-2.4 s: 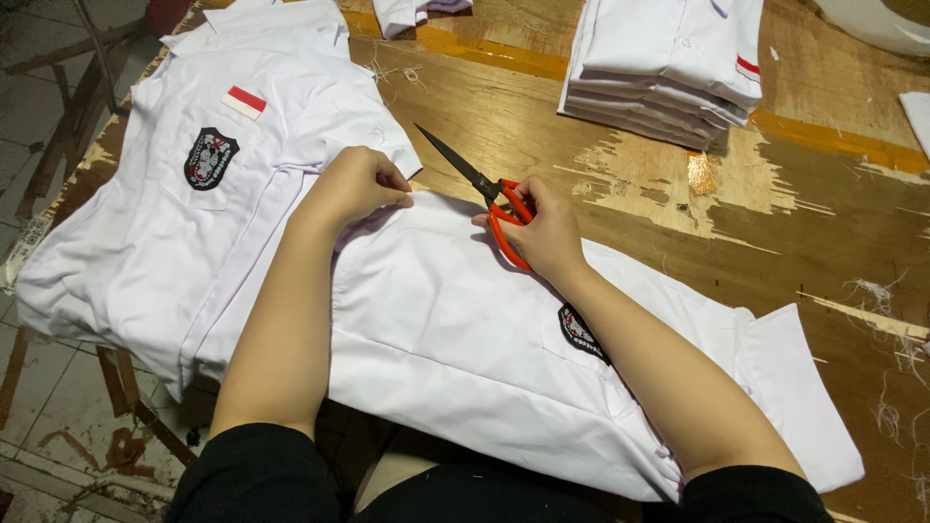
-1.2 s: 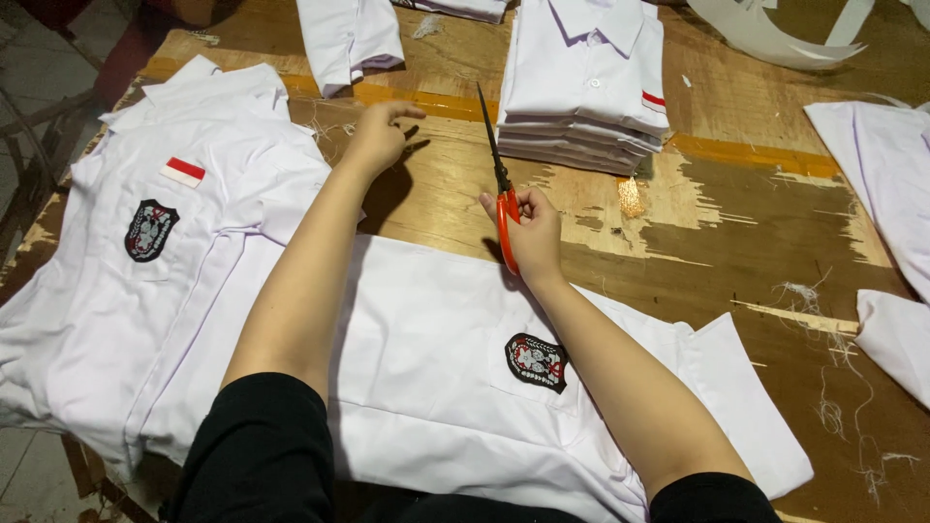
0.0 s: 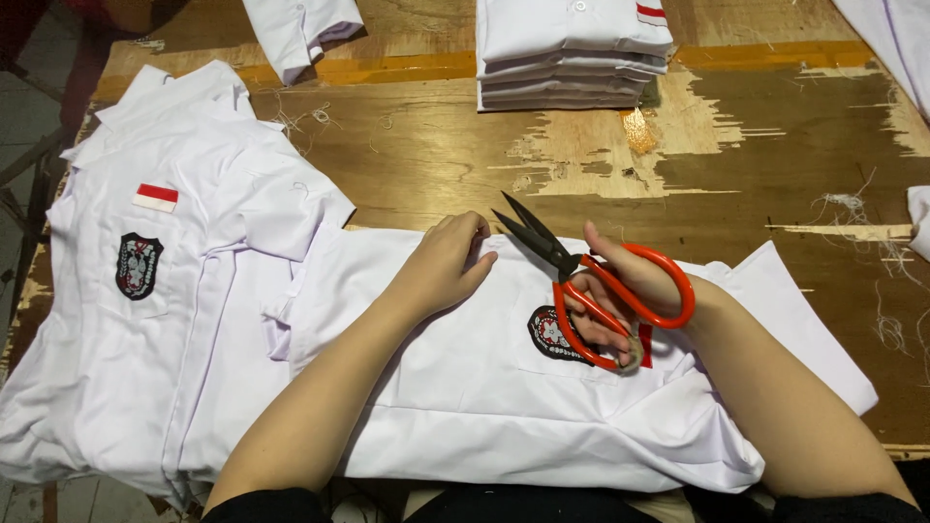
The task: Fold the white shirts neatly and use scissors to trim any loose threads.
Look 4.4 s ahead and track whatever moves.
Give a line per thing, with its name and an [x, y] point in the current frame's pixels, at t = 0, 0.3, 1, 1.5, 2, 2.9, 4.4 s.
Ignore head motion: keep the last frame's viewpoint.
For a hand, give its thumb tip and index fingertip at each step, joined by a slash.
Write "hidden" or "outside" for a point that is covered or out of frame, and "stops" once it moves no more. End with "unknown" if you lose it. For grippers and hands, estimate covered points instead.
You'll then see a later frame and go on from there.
red-handled scissors: [573, 267] [601, 295] [602, 285] [603, 283] [605, 281] [591, 278] [528, 266]
left hand: [490, 260]/[486, 239] [491, 249]/[482, 248] [490, 245]/[489, 244] [488, 252]/[495, 246] [487, 253]/[495, 247] [488, 255]/[497, 249] [447, 177]/[443, 177]
right hand: [585, 221]/[576, 325] [612, 247]/[634, 349] [615, 236]/[621, 332] [617, 238]/[632, 326] [618, 239]/[634, 321] [613, 226]/[614, 319] [512, 318]/[552, 267]

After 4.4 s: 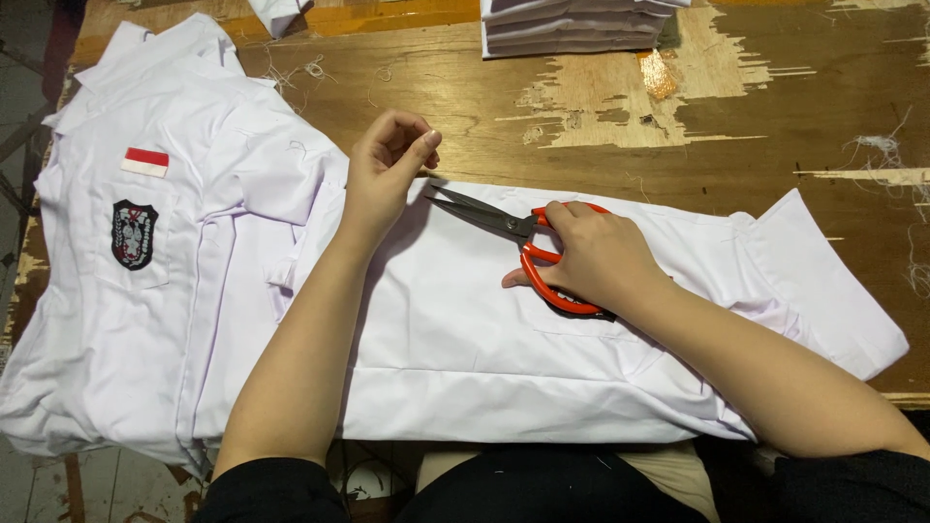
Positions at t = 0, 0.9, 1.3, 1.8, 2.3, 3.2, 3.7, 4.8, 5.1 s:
red-handled scissors: [525, 228] [527, 224] [539, 214] [560, 192] [593, 158] [611, 171] [643, 253] [629, 258] [627, 259]
left hand: [436, 135]/[432, 135] [457, 140]/[451, 141] [417, 125]/[406, 117] [396, 111]/[397, 103] [404, 100]/[404, 83] [532, 222]/[533, 201] [527, 210]/[520, 208] [531, 218]/[525, 218] [529, 219]/[524, 219]
right hand: [509, 283]/[550, 229] [512, 273]/[553, 222] [518, 266]/[571, 229] [529, 238]/[589, 225] [563, 197]/[623, 198] [654, 121]/[599, 241] [686, 205]/[656, 318] [656, 222]/[651, 318] [645, 228]/[650, 314]

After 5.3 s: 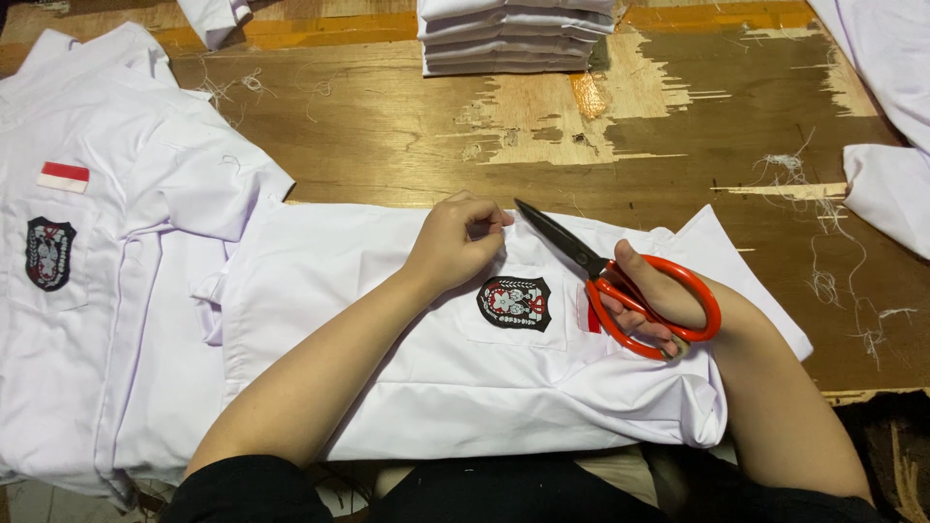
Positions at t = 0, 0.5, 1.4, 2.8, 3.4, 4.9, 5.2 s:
red-handled scissors: [600, 269] [565, 258] [540, 247] [546, 250] [630, 196] [667, 311] [663, 307]
left hand: [498, 237]/[495, 238] [456, 177]/[447, 170] [477, 188]/[468, 177] [307, 115]/[306, 81] [535, 239]/[537, 231] [572, 237]/[573, 247] [573, 238]/[574, 247]
right hand: [619, 240]/[620, 324] [548, 313]/[593, 281] [517, 295]/[564, 253] [522, 295]/[588, 276] [685, 175]/[599, 236] [688, 280]/[686, 372] [685, 279]/[697, 367]

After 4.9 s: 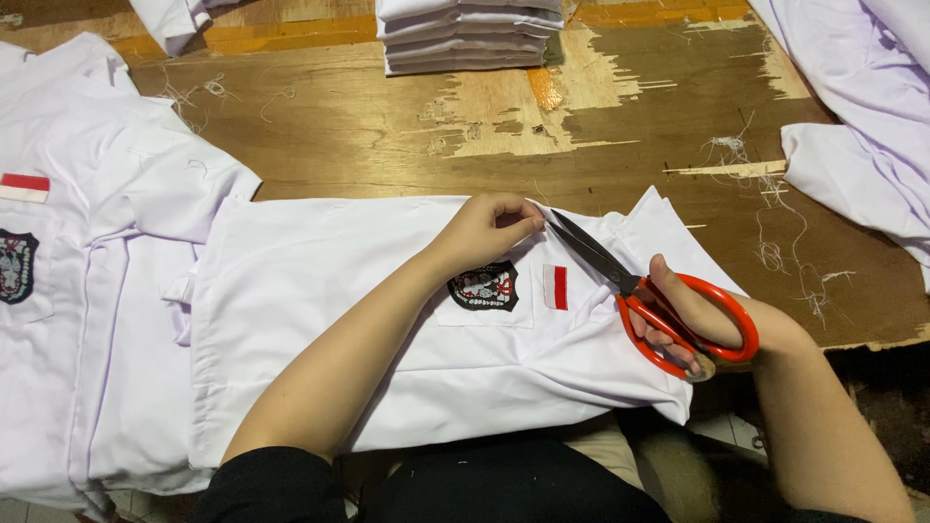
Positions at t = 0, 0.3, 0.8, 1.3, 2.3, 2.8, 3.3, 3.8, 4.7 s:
red-handled scissors: [631, 285] [627, 280] [632, 272] [573, 250] [553, 240] [568, 207] [581, 177] [635, 163] [641, 167]
left hand: [539, 222]/[542, 231] [540, 222]/[543, 232] [525, 193]/[529, 199] [498, 161]/[504, 167] [504, 160]/[510, 165] [346, 107]/[358, 114] [303, 101]/[315, 72] [537, 246]/[545, 223] [582, 251]/[568, 239]
right hand: [648, 253]/[652, 341] [644, 252]/[661, 335] [635, 264]/[664, 319] [544, 298]/[601, 261] [528, 286]/[580, 243] [539, 251]/[602, 231] [554, 212]/[617, 222] [662, 147]/[616, 218] [681, 144]/[615, 222]

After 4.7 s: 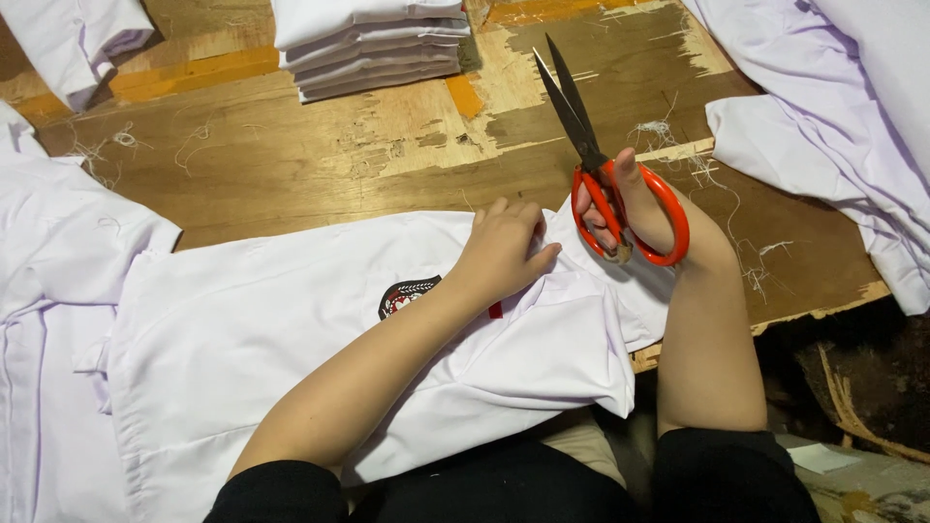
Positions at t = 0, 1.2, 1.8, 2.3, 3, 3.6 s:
red-handled scissors: [596, 163] [641, 289] [647, 288] [657, 276] [594, 244] [580, 237]
left hand: [555, 249]/[539, 238] [553, 231]/[548, 240] [552, 234]/[547, 239] [522, 168]/[513, 173] [522, 161]/[518, 161] [531, 163]/[527, 164]
right hand: [629, 138]/[580, 219] [691, 251]/[658, 348] [686, 254]/[683, 341] [651, 297]/[677, 319] [579, 303]/[623, 249] [569, 297]/[613, 243]

